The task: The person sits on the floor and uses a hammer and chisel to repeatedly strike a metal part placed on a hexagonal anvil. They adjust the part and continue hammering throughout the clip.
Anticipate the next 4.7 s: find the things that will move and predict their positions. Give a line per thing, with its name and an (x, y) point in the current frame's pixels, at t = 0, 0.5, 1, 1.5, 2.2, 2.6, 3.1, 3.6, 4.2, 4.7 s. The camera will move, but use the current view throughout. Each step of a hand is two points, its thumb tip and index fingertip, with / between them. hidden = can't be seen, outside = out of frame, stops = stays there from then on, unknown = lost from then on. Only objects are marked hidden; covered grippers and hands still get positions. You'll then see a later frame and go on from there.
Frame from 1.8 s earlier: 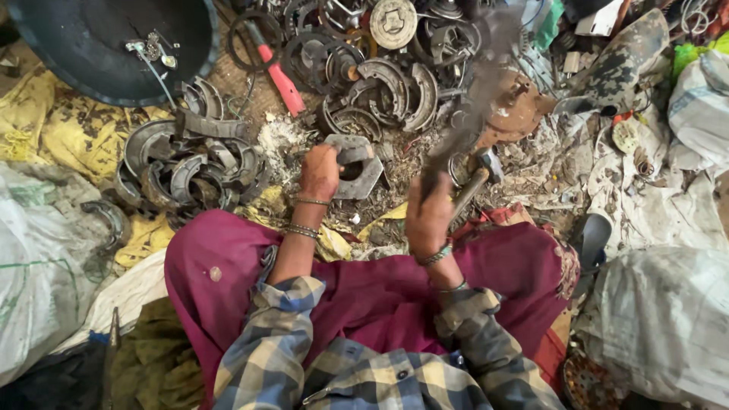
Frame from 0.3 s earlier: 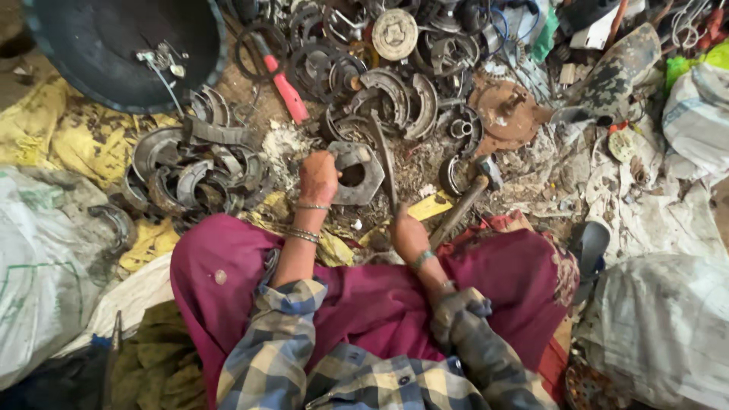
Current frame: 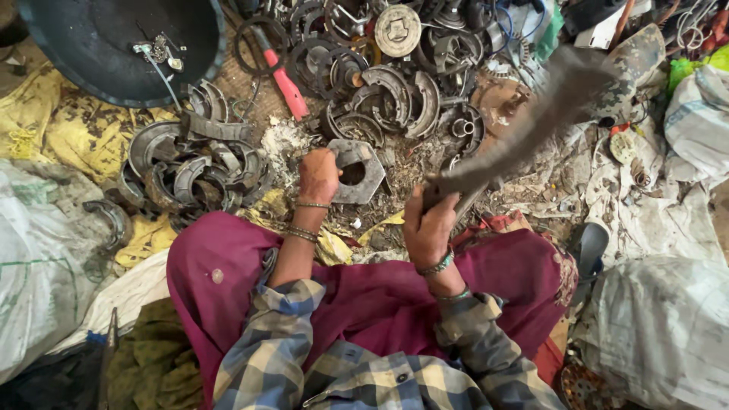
curved machete blade: (518, 142) (462, 117) (413, 128) (395, 145) (433, 118) (398, 155) (366, 156) (413, 153) (369, 159) (433, 156)
right hand: (413, 195)/(428, 184) (412, 194)/(424, 187) (404, 201)/(416, 191) (396, 202)/(406, 193) (407, 196)/(420, 184) (400, 205)/(408, 198) (390, 206)/(400, 200) (395, 198)/(403, 194) (388, 202)/(395, 197) (396, 201)/(408, 194)

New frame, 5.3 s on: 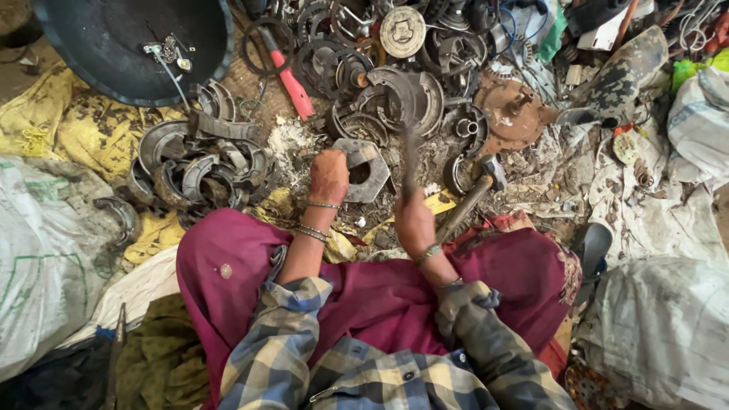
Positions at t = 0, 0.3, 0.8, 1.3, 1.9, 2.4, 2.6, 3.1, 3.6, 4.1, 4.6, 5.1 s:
curved machete blade: (411, 146) (415, 132) (402, 146) (391, 162) (389, 161) (389, 163) (389, 164) (385, 165) (371, 155) (440, 155) (497, 190) (549, 165)
curved metal brake shoe: (352, 158) (352, 158) (349, 154) (361, 152) (321, 130) (328, 138) (325, 138) (324, 146) (329, 149) stops
left hand: (343, 161)/(340, 163) (340, 159)/(339, 165) (339, 160)/(336, 162) (371, 163)/(358, 146) (326, 127)/(325, 131) (329, 134)/(321, 129) (323, 133)/(321, 133) (315, 140)/(315, 149) (321, 138)/(318, 156) stops
right hand: (404, 198)/(412, 195) (408, 201)/(419, 194) (400, 211)/(410, 204) (390, 215)/(399, 207) (388, 216)/(397, 210) (386, 217)/(396, 209) (386, 217)/(395, 208) (383, 216)/(395, 206) (376, 217)/(384, 204) (385, 209)/(394, 199) (391, 203)/(396, 196) (406, 195)/(414, 187)

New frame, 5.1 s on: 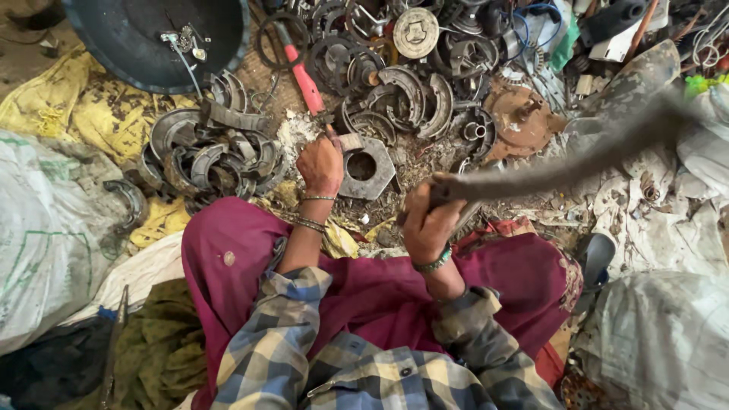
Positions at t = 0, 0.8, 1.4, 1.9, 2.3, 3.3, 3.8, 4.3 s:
curved machete blade: (558, 169) (364, 144) (382, 154) (359, 135) (544, 167) (433, 112) (396, 124) (377, 126)
right hand: (413, 192)/(422, 185) (380, 202)/(387, 192) (384, 199)/(392, 194) (379, 191)/(391, 184) (403, 185)/(411, 178) (399, 199)/(411, 191) (386, 204)/(397, 196) (379, 196)/(391, 186)

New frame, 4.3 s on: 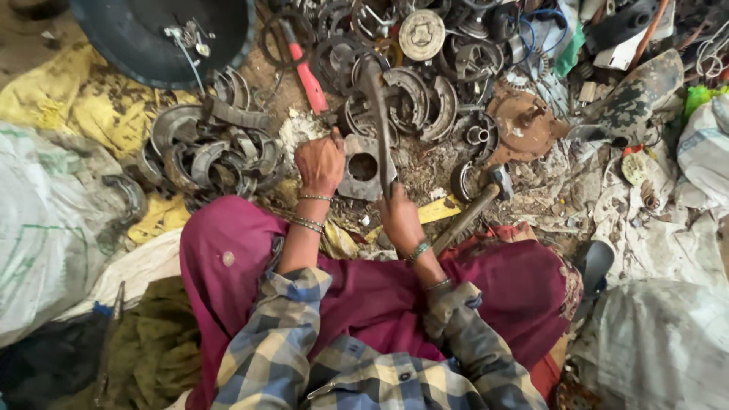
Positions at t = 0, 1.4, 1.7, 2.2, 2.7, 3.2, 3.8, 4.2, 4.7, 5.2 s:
curved machete blade: (382, 128) (557, 178) (383, 122) (363, 149) (356, 144) (427, 144) (402, 130) (528, 164) (459, 107) (421, 105)
right hand: (381, 198)/(394, 188) (410, 177)/(414, 175) (380, 196)/(392, 187) (371, 205)/(382, 198) (374, 195)/(383, 192) (392, 192)/(396, 191) (385, 185)/(393, 180) (405, 189)/(412, 186) (398, 190)/(408, 190) (391, 183)/(403, 177)

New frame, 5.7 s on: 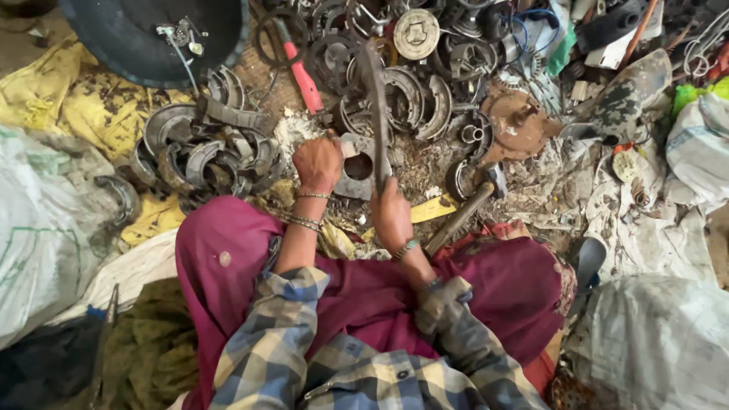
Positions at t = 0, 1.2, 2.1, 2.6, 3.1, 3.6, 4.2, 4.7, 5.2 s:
curved machete blade: (379, 116) (437, 152) (415, 150) (438, 154) (393, 156) (392, 154) (378, 161) (397, 151) (423, 144)
curved metal brake shoe: (341, 148) (374, 157) (384, 164) (385, 166) (381, 167) (378, 166) (339, 150) (343, 149) (351, 152)
left hand: (336, 137)/(330, 156) (384, 165)/(365, 164) (378, 196)/(372, 192) (377, 194)/(373, 191) (380, 199)/(373, 193) (379, 195)/(365, 186) (333, 162)/(332, 153) (349, 161)/(342, 158) (346, 161)/(341, 161)
right hand: (376, 191)/(388, 186) (411, 219)/(419, 218) (403, 211)/(413, 208) (406, 208)/(415, 206) (400, 213)/(406, 208) (396, 213)/(404, 210) (389, 218)/(399, 213) (396, 212)/(405, 204) (408, 208)/(417, 203)

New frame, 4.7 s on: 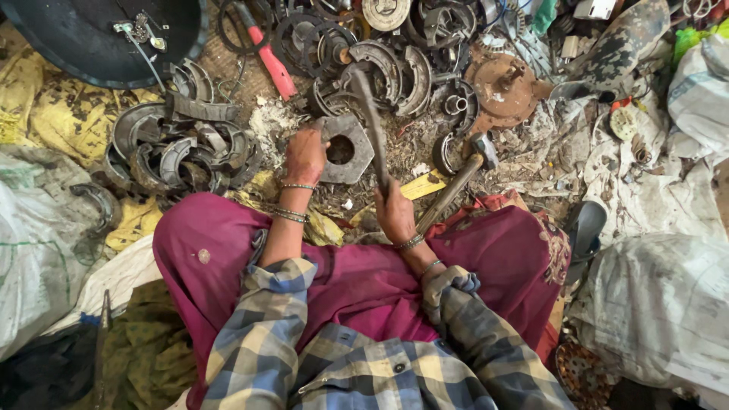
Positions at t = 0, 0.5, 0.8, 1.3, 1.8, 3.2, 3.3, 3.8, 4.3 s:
curved machete blade: (374, 129) (400, 118) (413, 135) (462, 129) (518, 166) (374, 124) (405, 97) (391, 118) (389, 126)
curved metal brake shoe: (318, 131) (327, 134) (329, 136) (332, 139) (336, 139) (337, 142) (337, 140) (337, 136) (339, 142)
right hand: (378, 193)/(387, 184) (389, 188)/(399, 182) (385, 182)/(394, 179) (390, 176)/(398, 173) (396, 176)/(403, 173) (377, 187)/(388, 180) (390, 180)/(401, 177) (385, 182)/(395, 174) (385, 184)/(396, 172)

